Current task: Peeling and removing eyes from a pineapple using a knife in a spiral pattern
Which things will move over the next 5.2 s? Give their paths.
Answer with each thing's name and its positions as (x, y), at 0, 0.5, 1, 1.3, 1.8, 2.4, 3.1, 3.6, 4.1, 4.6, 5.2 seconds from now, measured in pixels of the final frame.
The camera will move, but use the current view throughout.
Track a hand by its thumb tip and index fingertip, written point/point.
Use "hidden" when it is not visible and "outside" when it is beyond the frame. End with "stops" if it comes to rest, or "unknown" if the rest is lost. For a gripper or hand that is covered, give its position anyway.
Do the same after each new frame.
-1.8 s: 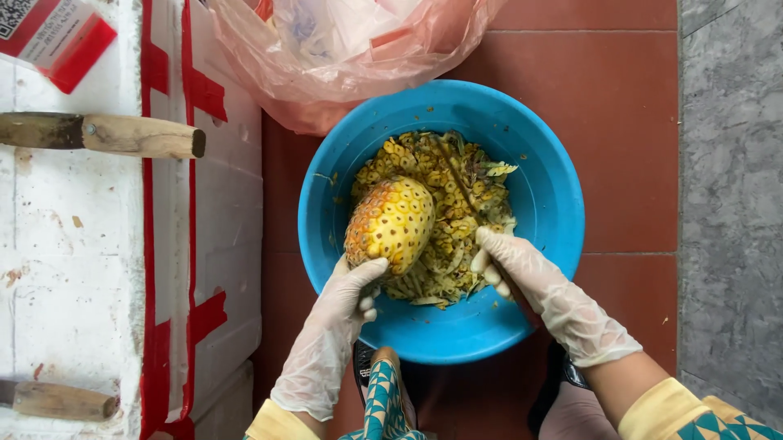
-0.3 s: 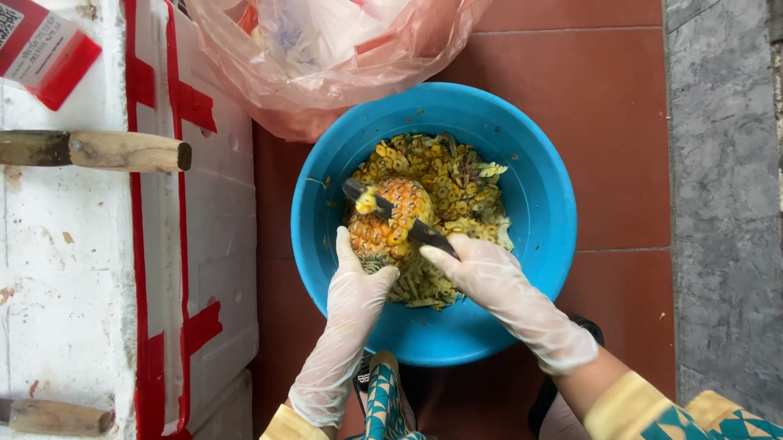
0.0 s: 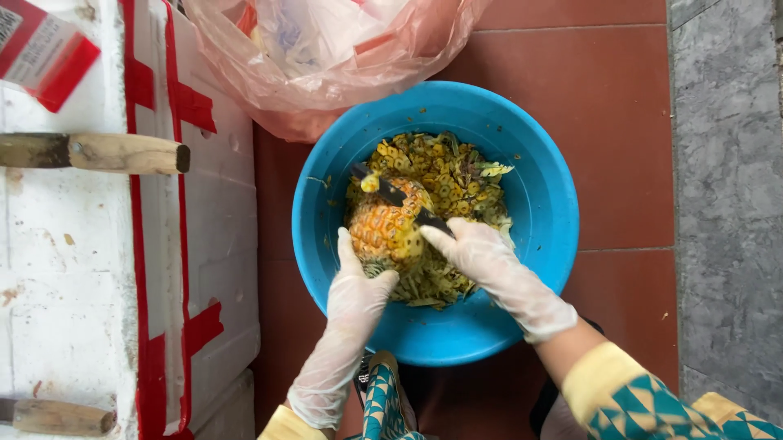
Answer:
dark-bladed knife with reddish-brown handle: (423, 218) (426, 211) (431, 211) (459, 237) (437, 270) (411, 225) (437, 233) (431, 235) (426, 253) (434, 247) (425, 218)
left hand: (398, 272)/(341, 225) (384, 275)/(337, 229) (381, 287)/(334, 237) (384, 286)/(326, 237) (382, 259)/(338, 212) (394, 269)/(343, 215) (383, 273)/(339, 220) stops
right hand: (424, 228)/(442, 245) (428, 217)/(448, 232) (431, 210)/(446, 248) (460, 228)/(458, 274) (437, 290)/(463, 293) (411, 243)/(441, 257) (445, 244)/(457, 279) (429, 253)/(457, 274) (431, 273)/(460, 285) (434, 261)/(458, 277) (428, 229)/(450, 238)

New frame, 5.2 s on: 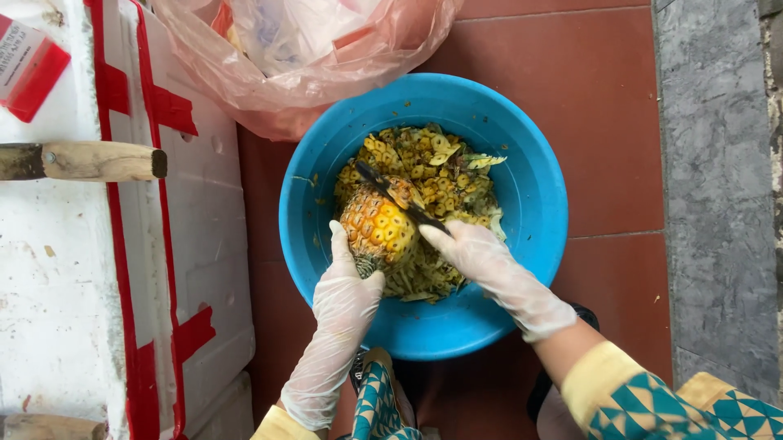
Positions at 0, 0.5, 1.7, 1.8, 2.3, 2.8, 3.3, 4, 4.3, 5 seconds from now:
dark-bladed knife with reddish-brown handle: (418, 216) (413, 210) (408, 204) (409, 201) (420, 269) (453, 232) (422, 257) (424, 235) (404, 210) (421, 212)
left hand: (380, 276)/(333, 224) (371, 291)/(337, 241) (375, 276)/(326, 230) (374, 275)/(324, 230) (385, 264)/(333, 229) (378, 271)/(331, 244) (379, 254)/(322, 218) (383, 252)/(326, 212) (382, 252)/(324, 211) (375, 270)/(325, 228)
right hand: (422, 227)/(445, 235) (419, 215)/(438, 245) (404, 214)/(426, 224) (404, 207)/(427, 215) (422, 291)/(453, 291) (442, 220)/(448, 255) (429, 281)/(451, 274) (423, 253)/(451, 262) (403, 221)/(426, 234) (426, 223)/(447, 228)

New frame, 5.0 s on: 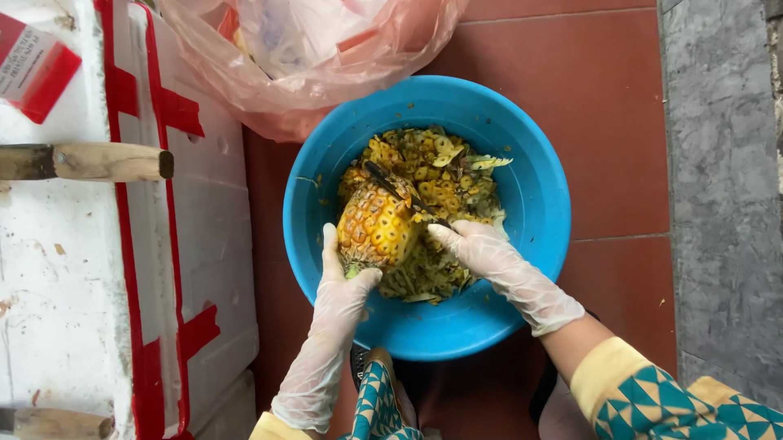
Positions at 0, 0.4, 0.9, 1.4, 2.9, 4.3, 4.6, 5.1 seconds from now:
dark-bladed knife with reddish-brown handle: (425, 214) (420, 203) (466, 241) (419, 249) (468, 215) (413, 208) (433, 230) (455, 230)
left hand: (378, 271)/(329, 230) (374, 283)/(330, 234) (376, 270)/(335, 237) (388, 262)/(338, 239) (375, 258)/(330, 249) (394, 258)/(343, 216) (387, 258)/(339, 218) (382, 269)/(338, 223)
right hand: (429, 225)/(450, 231) (423, 213)/(437, 248) (471, 221)/(456, 270) (424, 272)/(457, 277) (468, 202)/(455, 250) (413, 222)/(430, 233) (431, 237)/(451, 245) (440, 218)/(444, 258)

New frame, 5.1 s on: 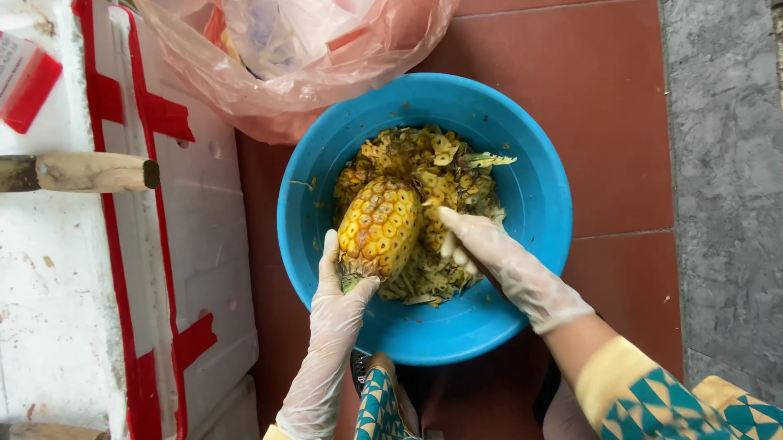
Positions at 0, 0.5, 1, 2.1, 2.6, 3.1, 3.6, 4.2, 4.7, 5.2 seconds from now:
dark-bladed knife with reddish-brown handle: (451, 230) (412, 214) (424, 209) (401, 232) (451, 225) (419, 265) (400, 225) (407, 220) (404, 203) (409, 194)
left hand: (377, 272)/(332, 226) (372, 283)/(325, 235) (369, 284)/(328, 236) (381, 252)/(336, 227) (381, 267)/(336, 240) (389, 252)/(344, 219) (392, 258)/(332, 222) (387, 254)/(333, 221) (382, 256)/(331, 224) (372, 270)/(330, 231)
right hand: (436, 218)/(441, 258) (413, 228)/(435, 231) (425, 213)/(437, 251) (400, 252)/(434, 258) (436, 223)/(452, 256) (430, 294)/(456, 288) (401, 248)/(431, 255) (411, 235)/(433, 248) (412, 211)/(431, 229) (407, 197)/(426, 234)

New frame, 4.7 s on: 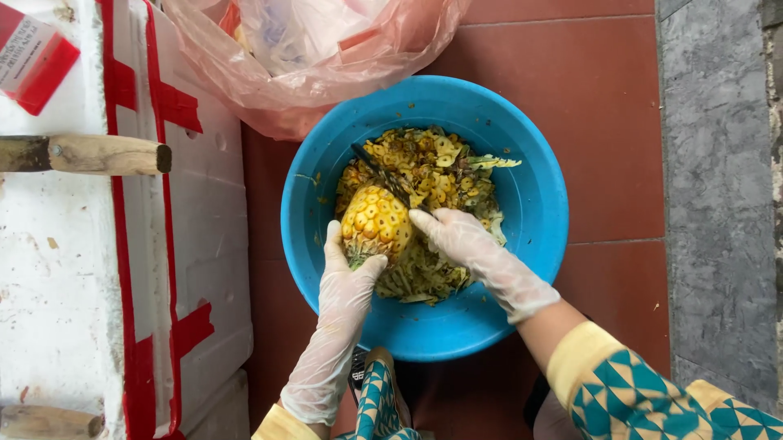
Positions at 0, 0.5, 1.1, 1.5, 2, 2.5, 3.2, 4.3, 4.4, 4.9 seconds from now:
pineapple: (376, 226) (378, 225) (379, 232) (359, 252) (354, 245) (385, 219) (385, 223) (381, 229) (384, 229) (374, 236)
dark-bladed knife with reddish-brown handle: (407, 204) (412, 196) (432, 219) (475, 228) (475, 242) (426, 265) (433, 219) (413, 223) (416, 229) (410, 220)
left hand: (384, 254)/(335, 221) (375, 267)/(334, 228) (373, 275)/(332, 233) (347, 291)/(305, 243) (350, 284)/(300, 231) (394, 256)/(333, 212) (388, 261)/(335, 220) (388, 269)/(338, 225) (387, 268)/(337, 224) (378, 275)/(332, 230)
right hand: (415, 212)/(432, 231) (410, 198)/(427, 236) (426, 211)/(437, 250) (477, 212)/(473, 266) (466, 243)/(472, 290) (433, 280)/(451, 276) (436, 232)/(446, 266) (415, 236)/(435, 244) (419, 243)/(438, 259) (415, 222)/(432, 248)

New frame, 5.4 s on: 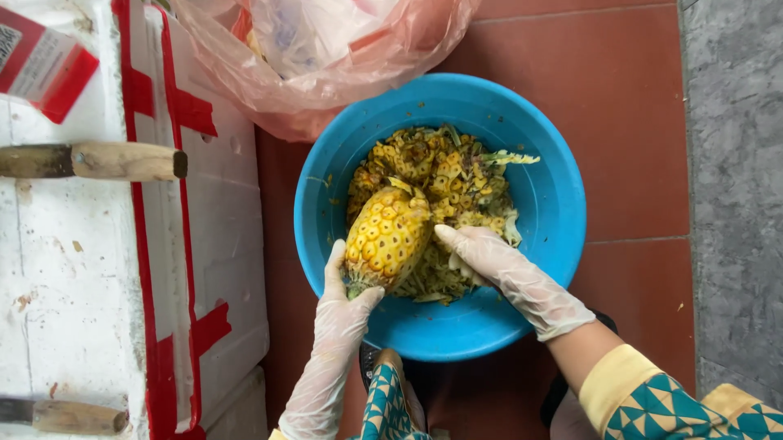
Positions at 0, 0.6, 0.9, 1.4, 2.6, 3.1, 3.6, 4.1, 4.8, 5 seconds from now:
pineapple: (388, 237) (396, 230) (400, 223) (398, 226) (391, 242) (388, 243) (390, 231) (384, 228) stops
dark-bladed knife with reddish-brown handle: (437, 227) (479, 259) (448, 274) (446, 265) (445, 231) (427, 216) (469, 224) (479, 232) (417, 227) (436, 257)
left hand: (376, 283)/(337, 241) (393, 280)/(349, 225) (400, 282)/(352, 226) (401, 285)/(351, 232) (388, 299)/(346, 245) (380, 303)/(341, 244) (383, 282)/(341, 235) (383, 277)/(346, 252) (388, 275)/(348, 256) (381, 272)/(349, 258)
right hand: (434, 226)/(446, 262) (469, 233)/(466, 276) (453, 303)/(474, 293) (447, 285)/(475, 300) (446, 247)/(469, 255) (433, 229)/(458, 254) (467, 217)/(462, 260) (480, 222)/(475, 264) (417, 248)/(445, 263) (436, 276)/(463, 287)

